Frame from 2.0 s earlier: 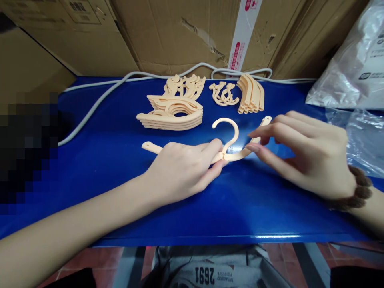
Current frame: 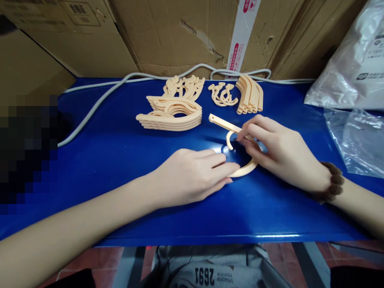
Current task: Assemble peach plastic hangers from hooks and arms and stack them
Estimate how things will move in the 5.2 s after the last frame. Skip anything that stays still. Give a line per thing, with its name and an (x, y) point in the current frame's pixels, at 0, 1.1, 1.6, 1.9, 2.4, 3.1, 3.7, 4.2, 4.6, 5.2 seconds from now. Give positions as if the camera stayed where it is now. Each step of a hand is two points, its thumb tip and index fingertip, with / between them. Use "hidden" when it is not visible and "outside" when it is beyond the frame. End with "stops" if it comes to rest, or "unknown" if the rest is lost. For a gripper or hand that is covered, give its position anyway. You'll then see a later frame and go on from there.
peach folding hanger with hook: (241, 148) (240, 144) (239, 144) (235, 144) (235, 143) (244, 140) (254, 134) (256, 131) (257, 131) (254, 133)
small peach hanger arm extension: hidden hidden hidden hidden (172, 85) (192, 105) (219, 132) (220, 147) (221, 149) (213, 152)
left hand: (230, 178)/(233, 169) (220, 157)/(223, 154) (221, 150)/(223, 144) (193, 87)/(190, 90) (180, 86)/(169, 86) unknown
right hand: (247, 142)/(241, 143) (248, 134)/(239, 128) (247, 136)/(238, 127) (242, 148)/(233, 141) (240, 157)/(234, 152) (235, 163)/(233, 159) (242, 157)/(242, 157) (238, 158)/(235, 148) (239, 158)/(236, 148) (237, 161)/(233, 153)

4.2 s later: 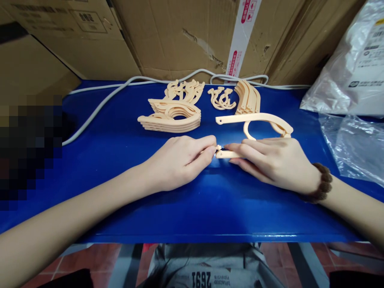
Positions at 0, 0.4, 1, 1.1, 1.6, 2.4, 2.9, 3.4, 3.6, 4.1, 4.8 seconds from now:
peach folding hanger with hook: (251, 134) (252, 134) (249, 136) (248, 137) (247, 138) (244, 142) (244, 140) (244, 139) (244, 140) (245, 139) (237, 135)
small peach hanger arm extension: (217, 149) (218, 150) (211, 153) (210, 154) (212, 156) (213, 162) (210, 159) (209, 159) (209, 162) (209, 159) hidden
left hand: (216, 148)/(207, 161) (219, 155)/(207, 164) (222, 164)/(201, 162) (221, 163)/(201, 160) (219, 159)/(202, 155) (220, 163)/(198, 158) (216, 162)/(198, 159) (215, 160)/(197, 159) (215, 162)/(199, 162) (220, 161)/(201, 158) (211, 149)/(205, 147)
right hand: (234, 159)/(232, 149) (234, 159)/(232, 150) (233, 162)/(230, 154) (233, 163)/(229, 155) (232, 163)/(228, 154) (233, 165)/(225, 156) (231, 164)/(224, 154) (230, 163)/(226, 155) (231, 163)/(226, 155) (230, 162)/(227, 154) (244, 140)/(242, 136)

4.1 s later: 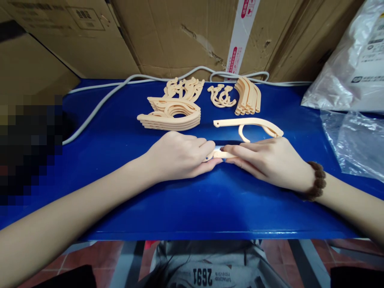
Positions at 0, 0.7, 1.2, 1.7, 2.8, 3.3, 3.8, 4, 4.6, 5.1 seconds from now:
peach folding hanger with hook: (245, 136) (237, 132) (238, 143) (238, 144) (244, 143) (245, 143) (244, 144) (244, 143) (238, 148) (232, 152)
small peach hanger arm extension: (209, 157) hidden hidden (186, 150) (219, 148) (220, 149) (219, 148) (222, 151) (221, 154) (218, 152)
left hand: (220, 159)/(201, 156) (211, 147)/(205, 145) (218, 164)/(213, 158) (205, 165)/(205, 166) (203, 151)/(210, 158) (202, 150)/(211, 157) (214, 163)/(210, 152) (213, 159)/(210, 154) (212, 154)/(211, 151) (211, 152)/(213, 151)
right hand: (230, 159)/(227, 152) (245, 137)/(242, 134) (242, 137)/(240, 137) (243, 138)/(239, 137) (248, 132)/(243, 128) (248, 132)/(244, 129) (248, 133)/(246, 130) (247, 134)/(247, 132) (244, 143)/(240, 137) (239, 153)/(237, 150)

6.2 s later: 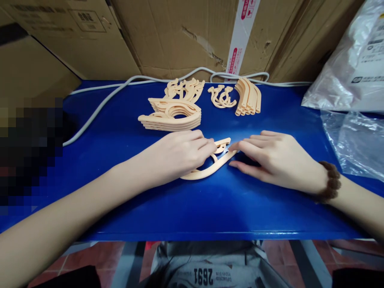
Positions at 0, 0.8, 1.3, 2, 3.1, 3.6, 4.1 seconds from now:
peach folding hanger with hook: (207, 162) (205, 158) (204, 159) (206, 159) (214, 157) (215, 152) (215, 150)
small peach hanger arm extension: hidden hidden (183, 87) (206, 62) (245, 127) (240, 148) (243, 150)
left hand: (207, 152)/(212, 149) (200, 144)/(204, 146) (200, 142)/(205, 145) (205, 143)/(211, 143) (225, 167)/(222, 161) (226, 162)/(219, 159) (225, 162)/(223, 158)
right hand: (233, 164)/(233, 154) (225, 123)/(228, 119) (180, 87)/(191, 81) (194, 62)/(207, 59) (248, 136)/(244, 136) (242, 148)/(254, 161) (241, 159)/(237, 159)

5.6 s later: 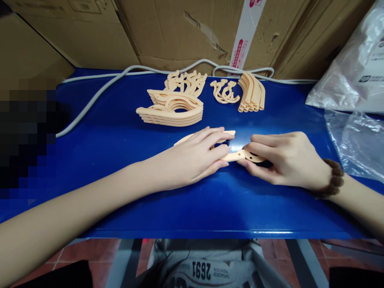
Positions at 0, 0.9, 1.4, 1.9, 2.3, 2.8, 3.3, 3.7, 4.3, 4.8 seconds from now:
peach folding hanger with hook: (217, 149) (215, 161) (211, 160) (212, 159) (212, 160) (211, 159) (214, 157) (214, 158) (237, 165) (234, 160)
small peach hanger arm extension: hidden hidden hidden hidden hidden hidden hidden hidden (221, 156) (216, 162)
small peach hanger arm extension: (252, 157) (258, 178) (261, 184) (234, 159) (228, 168) (222, 175) (228, 164) (225, 160) (240, 153) (228, 148)
left hand: (226, 164)/(224, 161) (225, 168)/(223, 165) (215, 154)/(229, 138) (216, 152)/(230, 138) (220, 151)/(226, 142) (218, 152)/(225, 142) (217, 150)/(228, 139) (216, 148)/(227, 147) (213, 163)/(234, 132) (220, 176)/(234, 130)
right hand: (243, 160)/(251, 160) (241, 183)/(260, 180) (240, 207)/(247, 171) (240, 187)/(242, 150) (238, 188)/(236, 173) (231, 195)/(229, 178) (239, 170)/(230, 164) (242, 161)/(232, 156) (246, 148)/(239, 143) (247, 140)/(239, 133)

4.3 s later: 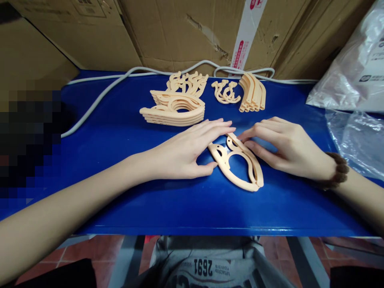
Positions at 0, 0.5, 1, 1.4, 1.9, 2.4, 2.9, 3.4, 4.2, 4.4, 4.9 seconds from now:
peach folding hanger with hook: (239, 164) (236, 159) (231, 133) (230, 133) (220, 112) (172, 95) (175, 100) stops
small peach hanger arm extension: (223, 155) (218, 161) (213, 141) (212, 141) (198, 122) (157, 100) (159, 105) stops
small peach hanger arm extension: (241, 152) (230, 147) (222, 122) (222, 123) (208, 101) (165, 89) (167, 93) stops
left hand: (215, 162)/(236, 131) (222, 174)/(235, 129) (222, 155)/(230, 113) (221, 154)/(227, 112) (208, 134)/(214, 83) (166, 112)/(167, 79) (171, 115)/(170, 84) (172, 114)/(171, 84) (171, 114)/(172, 83) (171, 113)/(172, 84) (164, 94)/(164, 71)
right hand: (247, 147)/(240, 142) (249, 140)/(241, 132) (252, 131)/(264, 143) (252, 131)/(260, 144) (277, 108)/(246, 126) (239, 161)/(226, 138) (239, 160)/(226, 139) unknown

